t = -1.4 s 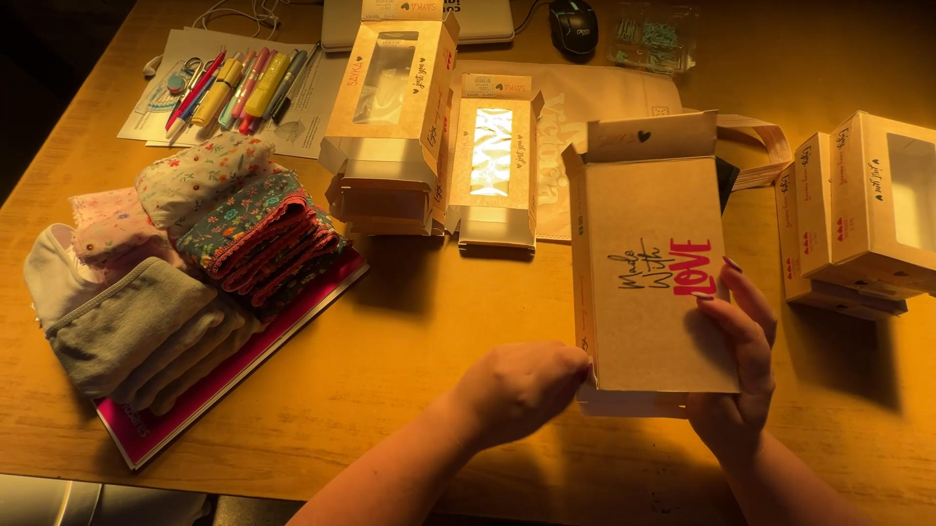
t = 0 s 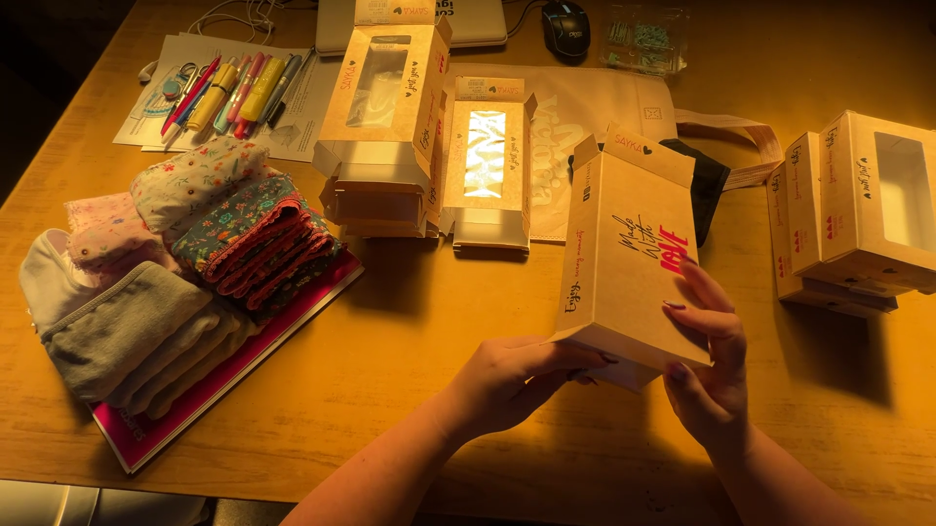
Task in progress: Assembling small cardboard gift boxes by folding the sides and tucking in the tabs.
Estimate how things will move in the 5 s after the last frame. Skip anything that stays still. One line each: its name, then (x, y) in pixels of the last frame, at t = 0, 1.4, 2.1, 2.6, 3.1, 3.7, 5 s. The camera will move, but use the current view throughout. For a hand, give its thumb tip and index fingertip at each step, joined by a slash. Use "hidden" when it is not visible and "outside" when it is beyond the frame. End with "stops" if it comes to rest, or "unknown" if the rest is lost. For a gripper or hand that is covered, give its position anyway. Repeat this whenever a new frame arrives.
kraft cardboard gift box with window: (632, 263) (760, 190) (599, 373) (587, 359) (560, 324) (488, 154) (477, 139)
kraft cardboard gift box with window: (886, 199) (886, 199) (886, 199) (886, 199) (886, 199) (886, 199) (928, 148)
left hand: (568, 368)/(594, 359) (563, 354)/(544, 331) (546, 337)/(542, 348) (530, 332)/(523, 347) (517, 301)/(529, 296) (498, 303)/(523, 290) (517, 320)/(531, 301)
right hand: (673, 362)/(673, 320) (715, 324)/(816, 280) (647, 361)/(630, 339) (643, 336)/(675, 287) (617, 353)/(615, 312) (529, 171)/(557, 140) (824, 220)/outside

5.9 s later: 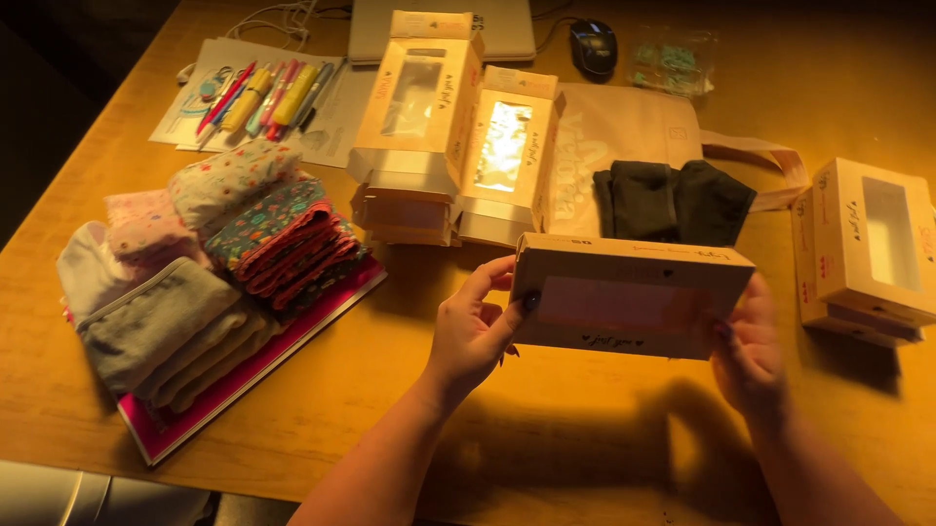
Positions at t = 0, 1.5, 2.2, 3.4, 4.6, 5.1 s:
kraft cardboard gift box with window: (629, 297) (628, 325) (650, 293) (643, 303) (696, 265) (679, 276)
left hand: (528, 299)/(524, 262) (529, 311)/(529, 330) (489, 273)/(500, 249) (513, 303)/(523, 276) (549, 322)/(551, 324) (545, 321)/(547, 329)
right hand: (722, 326)/(729, 261) (706, 338)/(686, 318) (745, 310)/(732, 271) (737, 301)/(716, 264) (779, 284)/(765, 256) (765, 289)/(742, 264)

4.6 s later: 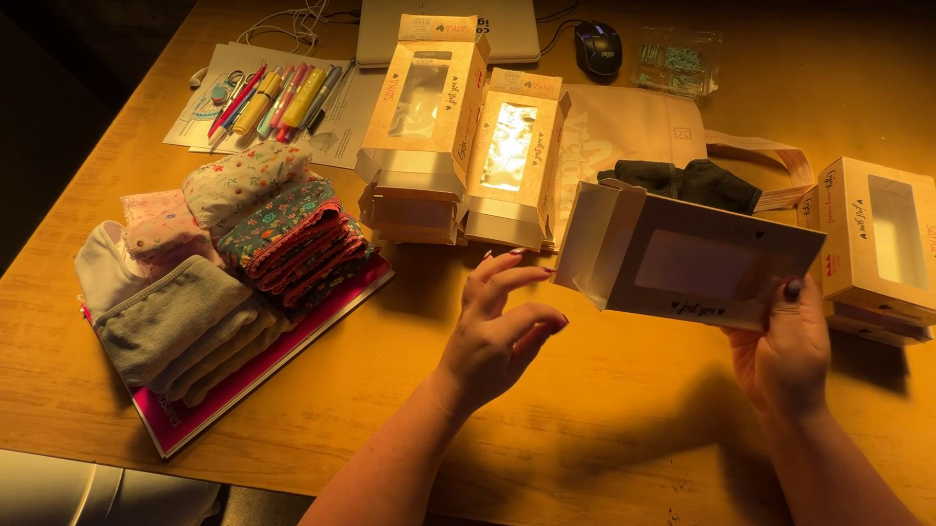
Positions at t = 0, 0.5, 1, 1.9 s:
kraft cardboard gift box with window: (702, 263) (685, 273) (660, 273) (618, 313)
left hand: (556, 317)/(558, 319) (552, 316)/(553, 324) (546, 310)/(545, 313) (565, 329)/(590, 321)
right hand: (785, 282)/(771, 253) (771, 286)/(747, 262) (744, 302)/(730, 264) (701, 386)/(734, 372)

